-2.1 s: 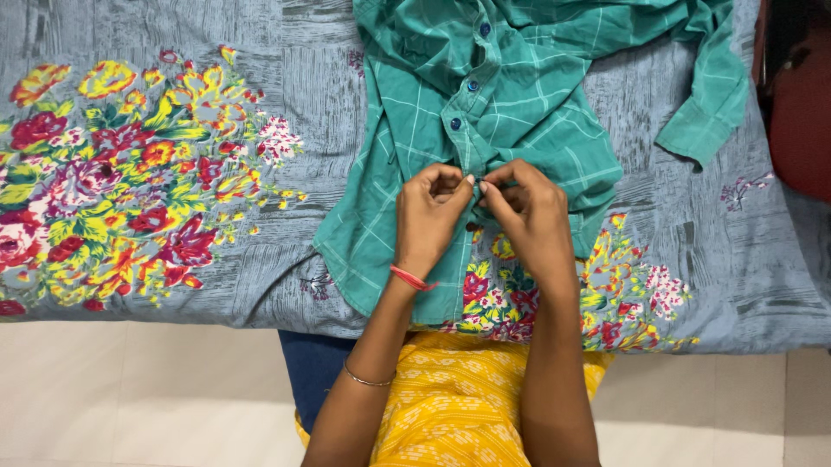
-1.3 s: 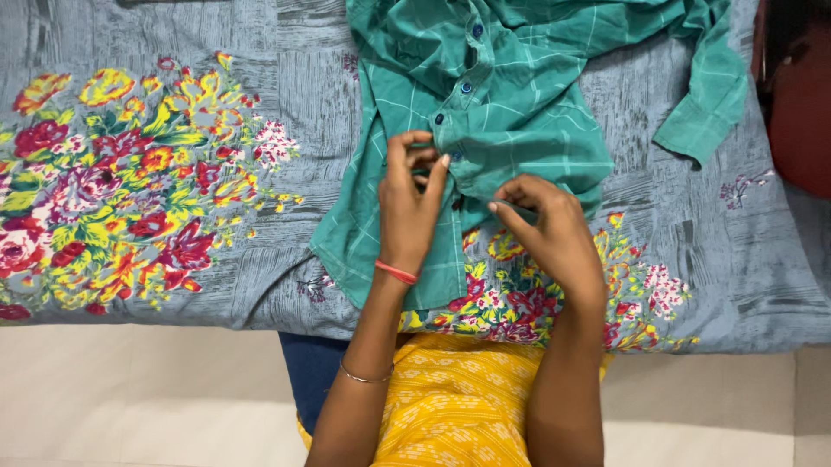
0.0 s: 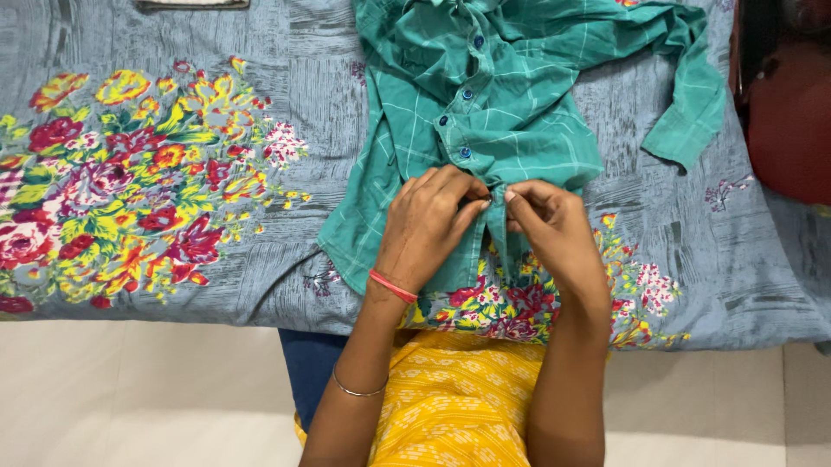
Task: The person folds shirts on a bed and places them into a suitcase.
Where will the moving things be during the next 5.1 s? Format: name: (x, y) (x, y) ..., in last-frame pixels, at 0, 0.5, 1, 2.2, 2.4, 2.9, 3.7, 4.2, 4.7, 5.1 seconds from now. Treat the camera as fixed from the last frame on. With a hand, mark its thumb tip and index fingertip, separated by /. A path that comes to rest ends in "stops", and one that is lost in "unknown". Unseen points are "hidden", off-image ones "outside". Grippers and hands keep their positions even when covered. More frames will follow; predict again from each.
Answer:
teal checked shirt: (470, 123) (472, 123) (472, 125) (472, 130) (472, 134) (493, 136) outside (527, 38) (527, 42) (535, 107)
left hand: (485, 206)/(477, 193) (485, 203)/(477, 193) (472, 191)/(480, 182) (470, 186)/(457, 192) (470, 178)/(455, 201) outside outside (337, 92)/(348, 107) (493, 158)/(495, 126) (464, 195)/(473, 186)
right hand: (507, 195)/(498, 199) (505, 195)/(496, 192) (492, 196)/(495, 195) (540, 166)/(564, 153) (535, 160)/(595, 138) (511, 163)/(568, 143) outside (579, 146)/(596, 137) (583, 164)/(597, 158) (653, 172)/(651, 148)

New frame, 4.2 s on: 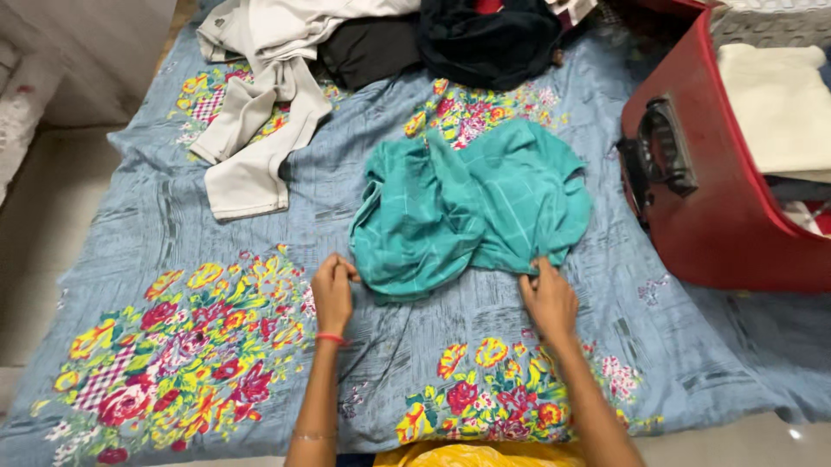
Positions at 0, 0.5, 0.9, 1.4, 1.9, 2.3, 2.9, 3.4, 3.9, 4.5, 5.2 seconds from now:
teal checked shirt: (467, 208) (468, 210) (483, 250) (479, 241) (431, 209) (428, 225) (439, 218) (445, 223) (436, 222) (435, 233) (442, 248)
left hand: (342, 260)/(351, 268) (459, 290)/(457, 267) (443, 321)/(451, 313) (423, 313)/(425, 302) (367, 314)/(370, 302) (330, 324)/(318, 308) (215, 343)/(226, 327) (385, 304)/(375, 289) (180, 373)/(199, 372) (381, 339)/(374, 312) (300, 241)/(295, 247)
right hand: (527, 271)/(538, 263) (535, 284)/(545, 278) (582, 284)/(573, 268) (380, 244)/(356, 169) (349, 64)/(361, 28) (478, 221)/(503, 196) (589, 278)/(583, 275) (581, 271)/(582, 278) (617, 288)/(610, 293) (555, 306)/(554, 290) (607, 323)/(605, 313)

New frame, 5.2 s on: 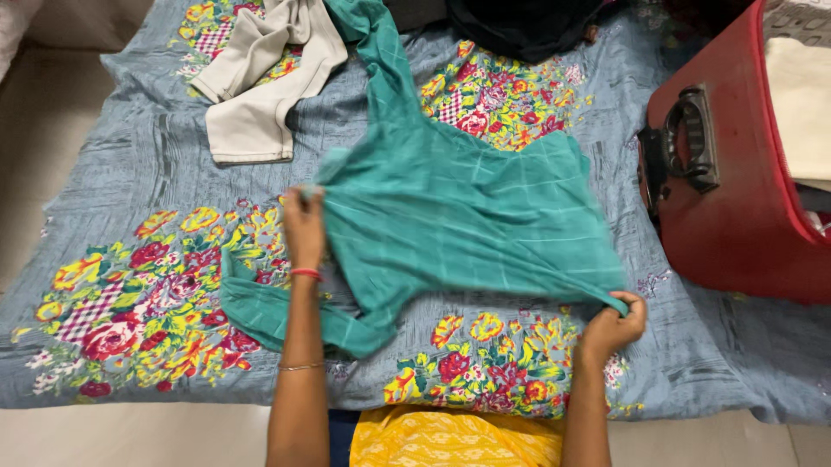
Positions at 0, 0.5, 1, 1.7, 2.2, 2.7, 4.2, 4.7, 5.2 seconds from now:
teal checked shirt: (461, 214) (448, 208) (442, 225) (450, 237) (458, 219) (453, 218) (450, 203) (455, 212) (456, 210)
left hand: (319, 190)/(312, 197) (358, 257)/(333, 264) (291, 274)/(285, 279) (353, 138)/(321, 128) (359, 105)/(339, 111) (355, 101)/(334, 93) (312, 277)/(290, 272) (324, 274)/(307, 276) (321, 291)/(299, 282)
right hand: (613, 305)/(612, 295) (598, 292)/(602, 284) (591, 298)/(578, 296) (559, 164)/(569, 175) (588, 129)/(598, 161) (570, 153)/(584, 166) (588, 291)/(606, 281) (598, 273)/(610, 265) (608, 274)/(631, 258)

